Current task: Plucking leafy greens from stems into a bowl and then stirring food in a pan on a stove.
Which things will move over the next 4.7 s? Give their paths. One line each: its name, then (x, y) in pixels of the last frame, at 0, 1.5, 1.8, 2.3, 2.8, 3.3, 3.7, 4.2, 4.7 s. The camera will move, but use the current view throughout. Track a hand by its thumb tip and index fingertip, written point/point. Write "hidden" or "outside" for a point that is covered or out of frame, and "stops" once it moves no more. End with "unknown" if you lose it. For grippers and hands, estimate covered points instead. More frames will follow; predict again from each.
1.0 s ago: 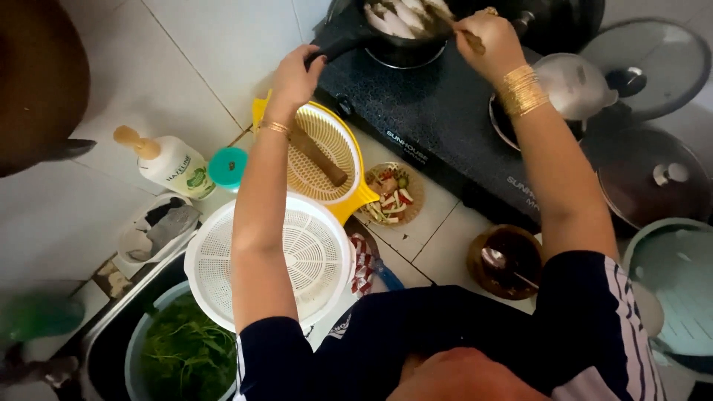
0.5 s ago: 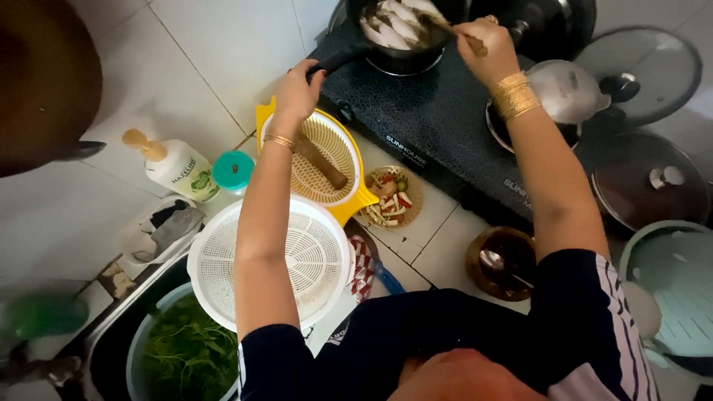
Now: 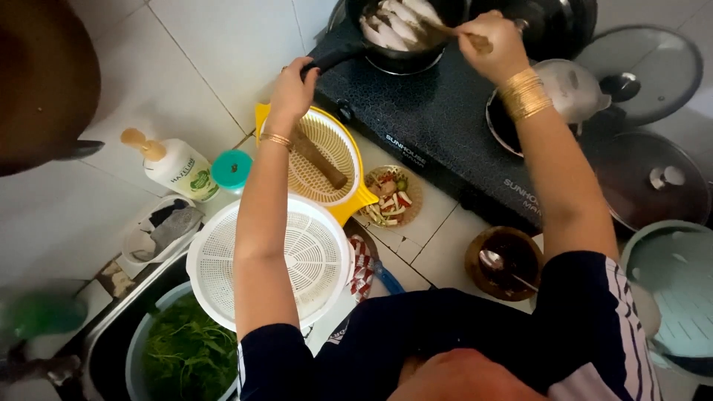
wooden chopsticks: (455, 32) (456, 42) (447, 48) (452, 40) (441, 50) (443, 38) (437, 47) (439, 33) (445, 27)
left hand: (315, 68)/(312, 60) (307, 66)/(308, 57) (306, 65)/(308, 55) (304, 63)/(307, 55) (304, 64)/(307, 57) (300, 63)/(304, 56) stops
right hand: (460, 32)/(455, 32) (462, 40)/(458, 39) (452, 54)/(449, 47) (459, 36)/(454, 38) (445, 58)/(439, 50) (450, 42)/(446, 38) (440, 54)/(438, 46) (445, 35)/(441, 31) (449, 24)/(445, 31)

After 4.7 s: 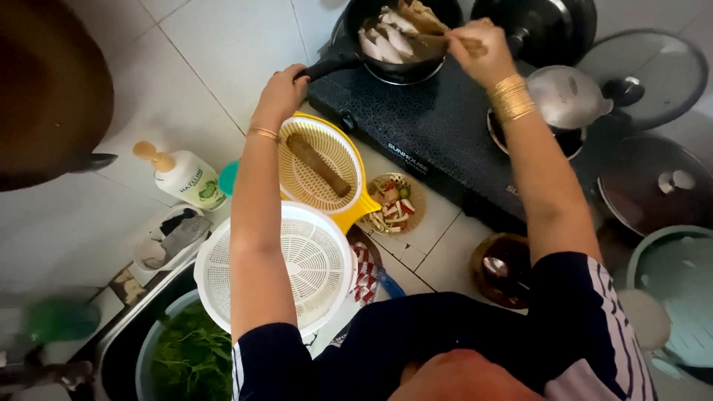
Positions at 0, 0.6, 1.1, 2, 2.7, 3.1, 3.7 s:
wooden chopsticks: (446, 39) (444, 45) (449, 39) (444, 40) (428, 42) (434, 35) (423, 43)
right hand: (450, 36)/(446, 43) (448, 46)/(444, 40) (454, 36)/(453, 43) (443, 40)/(438, 39) (426, 47)/(421, 45) (433, 32)/(430, 30) (425, 45)/(420, 42)

